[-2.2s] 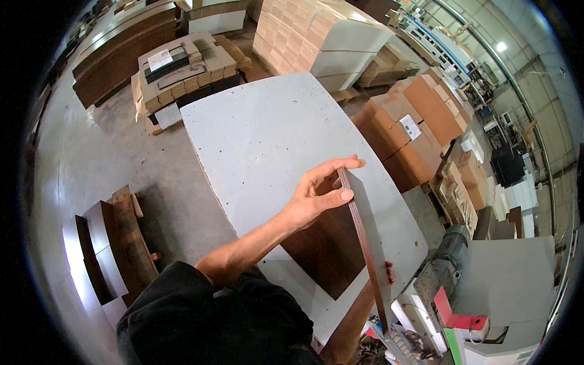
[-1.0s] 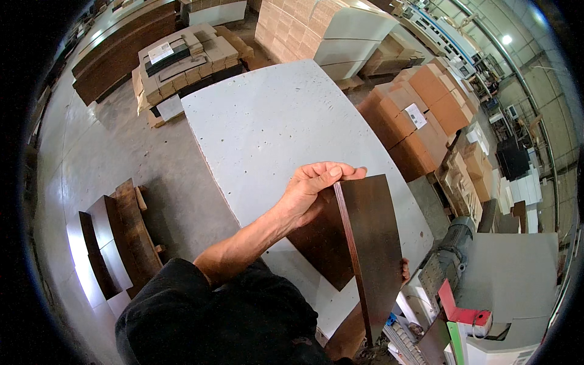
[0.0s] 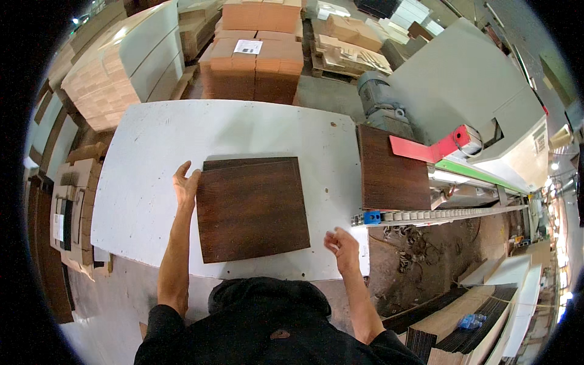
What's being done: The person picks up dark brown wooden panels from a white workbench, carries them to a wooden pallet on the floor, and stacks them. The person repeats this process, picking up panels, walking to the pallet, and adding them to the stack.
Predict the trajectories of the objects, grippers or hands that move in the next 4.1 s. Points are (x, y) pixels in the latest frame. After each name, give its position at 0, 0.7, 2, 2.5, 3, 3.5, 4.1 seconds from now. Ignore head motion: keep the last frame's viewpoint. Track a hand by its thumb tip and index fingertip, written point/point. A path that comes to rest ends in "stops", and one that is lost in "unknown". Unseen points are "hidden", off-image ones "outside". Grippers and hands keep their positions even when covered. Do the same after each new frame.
dark brown wooden panel: (253, 211) (245, 227) (245, 227) (245, 227) (245, 227) hidden hidden
dark brown wooden panel: (392, 172) (332, 178) (256, 198) (230, 201) (244, 223) (249, 214) (253, 206)
left hand: (198, 171)/(190, 163) (288, 169)/(295, 171) (146, 234)/(152, 179) (128, 224)/(125, 180) (190, 196)/(187, 189) (210, 220)/(202, 212) (213, 200)/(205, 192)
right hand: (337, 232)/(333, 230) (310, 232)/(311, 225) (364, 137)/(354, 131) (345, 163)/(329, 161) (299, 249)/(297, 257) (297, 236)/(314, 221) (298, 222)/(307, 215)

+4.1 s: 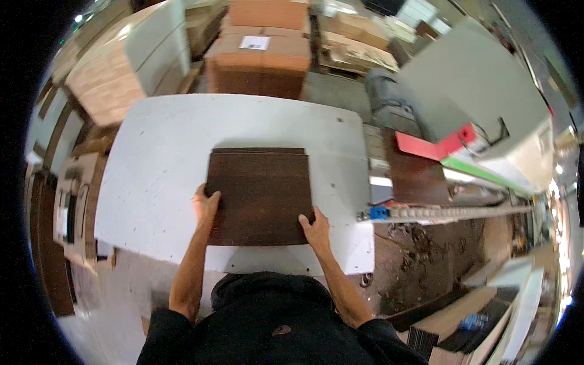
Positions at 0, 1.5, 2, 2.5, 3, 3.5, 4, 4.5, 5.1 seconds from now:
dark brown wooden panel: (259, 199) (257, 226) (257, 226) (257, 226) (257, 226) hidden hidden hidden hidden
dark brown wooden panel: (415, 173) (288, 172) (251, 212) (248, 206) (262, 172) (253, 202) (255, 198) (275, 200) (263, 196)
left hand: (218, 193)/(211, 185) (223, 170)/(214, 153) (170, 211)/(177, 157) (143, 205)/(178, 153) (166, 164)/(158, 152) (208, 173)/(205, 165) (219, 192)/(212, 184) (220, 188)/(214, 179) (211, 188)/(199, 179)
right hand: (304, 216)/(313, 209) (376, 172)/(356, 158) (368, 155)/(350, 144) (373, 158)/(355, 149) (340, 200)/(321, 194) (308, 246)/(310, 253) (299, 211)/(314, 200) (303, 206)/(312, 199) (386, 185)/(376, 183)

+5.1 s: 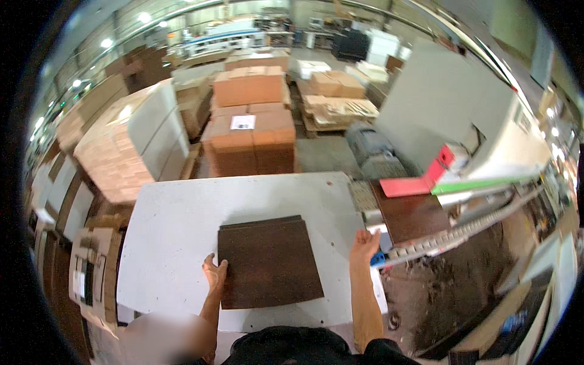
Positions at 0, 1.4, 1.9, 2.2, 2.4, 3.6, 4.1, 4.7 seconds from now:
dark brown wooden panel: (268, 265) (240, 247) (240, 247) (240, 247) (240, 247) hidden hidden (228, 294)
dark brown wooden panel: (412, 214) (285, 231) (305, 252) (310, 252) (302, 243) (262, 300) (259, 288) (249, 272)
left hand: (224, 263)/(212, 255) (242, 261)/(244, 254) (266, 292)/(267, 279) (271, 293)/(278, 285) (245, 279)/(240, 265) (227, 324)/(218, 326) (229, 327)/(221, 328) (230, 324)/(182, 311)
right hand: (380, 232)/(371, 232) (371, 233)/(381, 225) (384, 179)/(364, 173) (386, 183)/(368, 177) (380, 189)/(364, 182) (271, 272)/(282, 258) (252, 257)/(253, 261) (292, 256)/(279, 236)

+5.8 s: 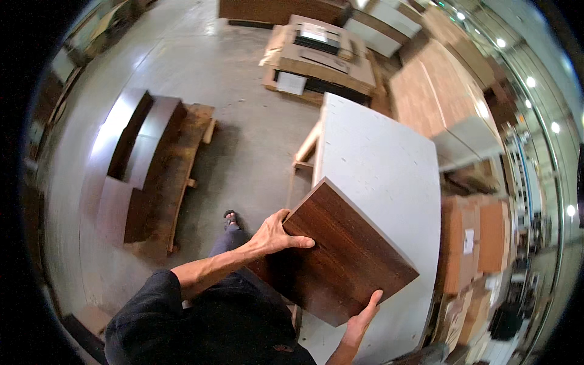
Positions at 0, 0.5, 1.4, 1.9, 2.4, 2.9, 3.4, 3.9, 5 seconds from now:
dark brown wooden panel: (333, 253) (219, 171) (144, 147) (129, 151) (125, 157) (122, 164) (124, 166) (127, 165) hidden
left hand: (311, 246)/(293, 217) (203, 168)/(196, 178) (146, 168)/(154, 178) (132, 164)/(137, 177) (150, 175)/(152, 179) (142, 176)/(147, 182) (149, 175)/(156, 184) (210, 193)/(212, 198) (337, 285)/(336, 285)
right hand: (382, 292)/(373, 285) (291, 166)/(297, 176) (174, 118)/(184, 126) (151, 126)/(160, 131) (143, 134)/(152, 131) (141, 137)/(150, 135) (143, 137)/(149, 138) (179, 149)/(181, 150) outside/(343, 361)

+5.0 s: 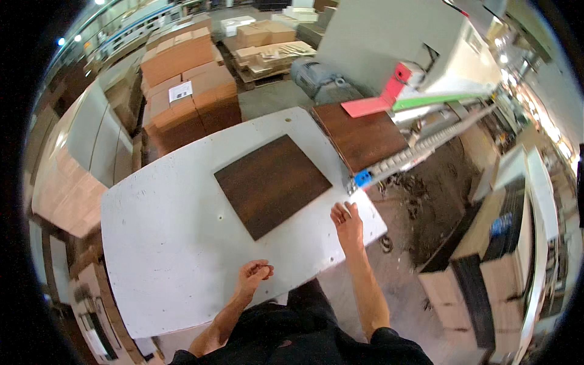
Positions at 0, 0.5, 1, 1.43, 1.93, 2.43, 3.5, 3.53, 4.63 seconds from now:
dark brown wooden panel: (272, 185) (272, 185) (272, 185) (262, 189) (243, 181) (224, 206) (205, 178) (206, 178) (215, 192)
dark brown wooden panel: (361, 134) (342, 135) (266, 181) (263, 193) (246, 195) (236, 206) (215, 180) (215, 181) (224, 180)
dark brown wooden panel: hidden hidden (425, 95) (425, 95) (425, 95) (425, 95) (425, 95) (425, 95) (355, 130)
left hand: (267, 268)/(268, 263) (298, 160)/(294, 163) (235, 206)/(226, 206) (237, 212)/(215, 207) (216, 218)/(200, 216) (211, 232)/(175, 223) (162, 198)/(160, 196) (165, 197)/(161, 196) (164, 225)/(158, 231)
right hand: (356, 206)/(344, 204) (322, 182)/(313, 184) (304, 208)/(303, 201) (295, 180)/(310, 171) (308, 170)/(308, 172) (312, 156)/(290, 142) (278, 116)/(266, 120) (279, 117)/(267, 120) (382, 128)/(391, 134)

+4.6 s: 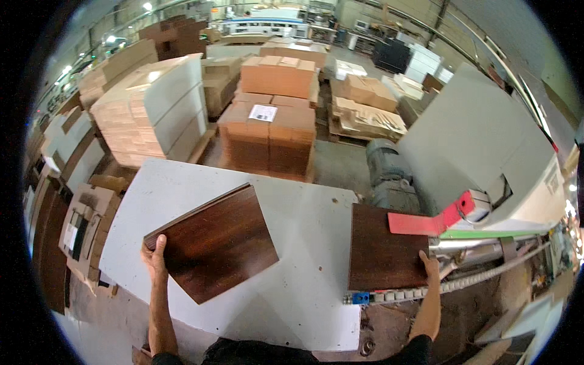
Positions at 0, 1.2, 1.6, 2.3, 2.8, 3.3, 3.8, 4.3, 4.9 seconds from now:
dark brown wooden panel: (217, 240) (230, 249) (226, 248) (224, 241) (225, 252) (234, 257) (231, 257) (222, 261) (198, 260)
dark brown wooden panel: (217, 245) (232, 256) (229, 254) (227, 247) (227, 257) (234, 262) (232, 263) (224, 267) (202, 266)
dark brown wooden panel: (388, 248) (145, 249) (157, 251) (133, 249) (128, 258) (231, 257) (229, 253) (219, 256) (183, 255)
dark brown wooden panel: hidden (370, 284) (370, 284) (370, 284) (370, 284) (370, 284) (387, 247) (337, 239) (264, 228)
left hand: (162, 237)/(159, 234) (198, 264)/(176, 245) (191, 255)/(179, 241) (180, 238)/(174, 221) (181, 252)/(170, 230) (164, 242)/(166, 235) (160, 246)/(163, 239) (158, 253)/(162, 247) (137, 241)/(144, 236)
right hand: (420, 253)/(427, 261) (291, 255)/(313, 242) (254, 265)/(255, 238) (295, 218)/(303, 205) (309, 236)/(302, 224) (342, 256)/(336, 251) (420, 247)/(431, 252) (385, 240)/(385, 245) (339, 252)/(332, 252)

